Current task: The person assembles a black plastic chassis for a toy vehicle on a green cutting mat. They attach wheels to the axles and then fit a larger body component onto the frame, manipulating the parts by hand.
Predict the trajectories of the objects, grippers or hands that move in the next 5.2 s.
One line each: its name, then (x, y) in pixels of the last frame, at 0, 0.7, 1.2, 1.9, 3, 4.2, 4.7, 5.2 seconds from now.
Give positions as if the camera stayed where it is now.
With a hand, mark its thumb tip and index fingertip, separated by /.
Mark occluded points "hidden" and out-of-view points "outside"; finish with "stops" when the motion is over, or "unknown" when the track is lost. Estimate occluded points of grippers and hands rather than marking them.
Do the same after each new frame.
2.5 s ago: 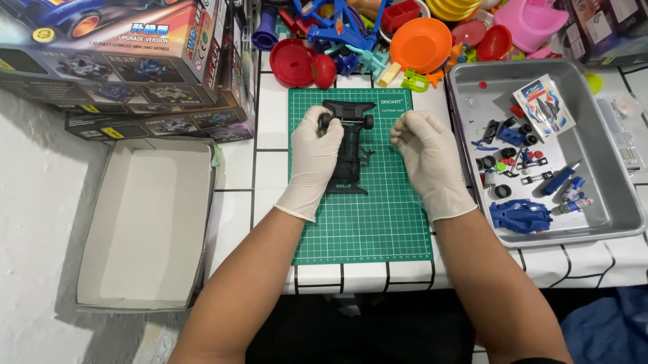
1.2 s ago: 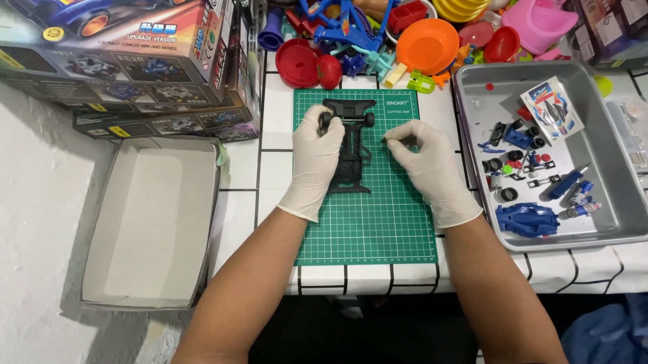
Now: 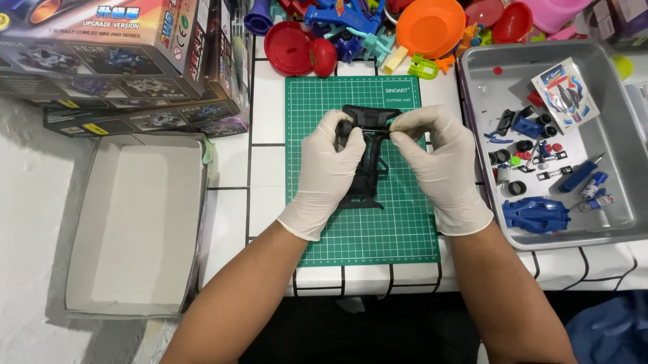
black toy car chassis: (364, 158) (368, 159) (368, 160) (368, 160) (364, 161) (348, 157) (345, 151) (356, 166)
left hand: (355, 131)/(355, 131) (361, 135)/(358, 133) (362, 136)/(363, 134) (362, 135)/(363, 133) (358, 131)/(358, 129) (339, 132)/(323, 125) (335, 127)/(318, 118) (348, 139)/(326, 115)
right hand: (389, 132)/(397, 124) (388, 133)/(383, 137) (383, 131)/(376, 130) (381, 132)/(376, 128) (369, 141)/(379, 100) (434, 101)/(412, 82) (433, 104)/(405, 86) (373, 149)/(373, 104)

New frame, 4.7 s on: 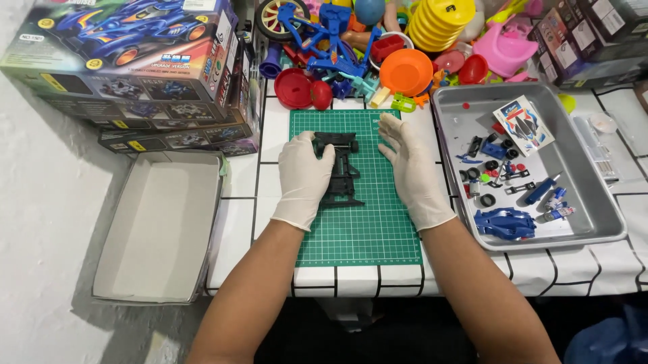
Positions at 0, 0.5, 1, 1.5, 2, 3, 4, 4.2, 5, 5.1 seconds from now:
black toy car chassis: (338, 169) (347, 181) (347, 187) stops
left hand: (329, 147)/(316, 141) (340, 157)/(322, 138) (348, 139)/(348, 134) (370, 151)/(366, 156) (386, 163)/(381, 154) (433, 248)/(432, 246) (398, 259)/(413, 239) (282, 180)/(334, 140) (245, 154)/(311, 96) (249, 148)/(314, 102)
right hand: (403, 124)/(383, 113) (360, 165)/(359, 128) (374, 158)/(373, 105) (362, 173)/(350, 121) (402, 157)/(367, 109) (521, 206)/(457, 146) (502, 181)/(463, 139) (380, 263)/(386, 227) (305, 312)/(304, 312) (308, 295)/(306, 292)

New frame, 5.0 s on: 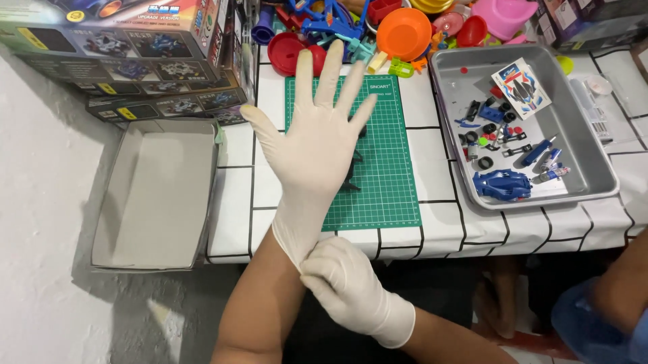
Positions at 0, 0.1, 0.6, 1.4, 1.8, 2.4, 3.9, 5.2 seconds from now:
black toy car chassis: (352, 158) (352, 158) (352, 158) (352, 158) (352, 158) (352, 158) (337, 147) (346, 137)
small black plastic cover piece: (473, 110) (473, 110) (473, 110) (473, 110) (473, 110) (463, 91) (350, 106) (354, 100)
left hand: (241, 108)/(306, 49) (244, 103)/(310, 56) (273, 72)/(314, 55) (280, 80)/(294, 104) (290, 82)/(309, 91) (314, 78)/(326, 75) (322, 102)/(314, 123) (335, 107)/(331, 100)
right hand: (306, 268)/(305, 268) (309, 251)/(308, 249) (420, 162)/(441, 169) (570, 66)/(516, 90) (489, 98)/(482, 98) (470, 97)/(470, 94) (353, 115)/(355, 101) (358, 109)/(362, 95)

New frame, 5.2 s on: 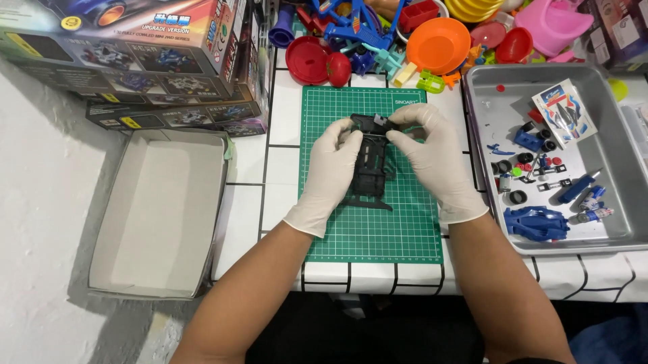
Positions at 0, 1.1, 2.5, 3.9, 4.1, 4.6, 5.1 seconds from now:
black toy car chassis: (370, 162) (371, 161) (371, 161) (374, 145) (376, 144) (382, 143) (379, 150)
left hand: (362, 132)/(357, 121) (363, 127)/(363, 120) (370, 130)/(367, 125) (364, 125)/(365, 113) (366, 127)/(366, 112) (372, 130)/(371, 115) (372, 125)/(371, 109)

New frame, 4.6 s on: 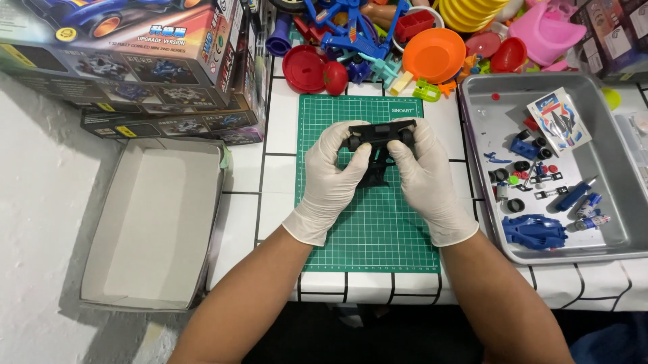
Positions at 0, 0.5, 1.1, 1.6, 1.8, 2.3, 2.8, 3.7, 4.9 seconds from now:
black toy car chassis: (378, 153) (375, 159) (370, 165) (371, 171) (371, 171) (371, 174) (370, 169) (374, 171) (369, 174)
left hand: (367, 141)/(366, 126) (368, 136)/(366, 120) (362, 130)/(363, 119) (363, 134)/(365, 127) (364, 134)/(365, 130) (369, 136)/(369, 139) (362, 133)/(364, 133) (372, 139)/(368, 143) (369, 142)/(366, 147)
right hand: (391, 137)/(389, 126) (386, 137)/(390, 123) (370, 156)/(382, 106) (375, 156)/(378, 120) (377, 157)/(376, 124) (382, 156)/(374, 132) (395, 145)/(393, 110) (386, 144)/(391, 119) (376, 154)/(375, 119)

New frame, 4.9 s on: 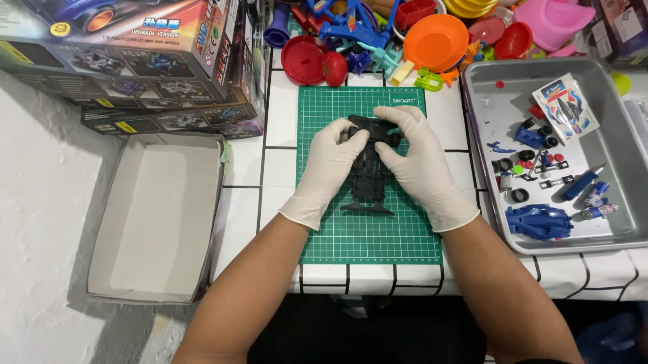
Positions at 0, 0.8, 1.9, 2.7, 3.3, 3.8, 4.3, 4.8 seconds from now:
black toy car chassis: (370, 166) (372, 168) (371, 164) (368, 161) (376, 147) (378, 150) (375, 150) (369, 155)
small black plastic cover piece: (373, 133) (376, 134) (372, 129) (370, 127) (379, 115) (380, 116) (378, 117) (372, 120)
left hand: (370, 133)/(366, 138) (376, 138)/(370, 138) (378, 137)/(369, 136) (366, 132)/(364, 131) (371, 120)/(373, 115) (372, 122)/(373, 119) (371, 124)/(373, 120) (368, 120)/(364, 125)
right hand: (377, 145)/(375, 109) (382, 138)/(385, 111) (383, 135)/(386, 107) (378, 136)/(381, 106) (393, 121)/(405, 90) (392, 120)/(403, 92) (391, 121)/(402, 96) (383, 126)/(396, 95)

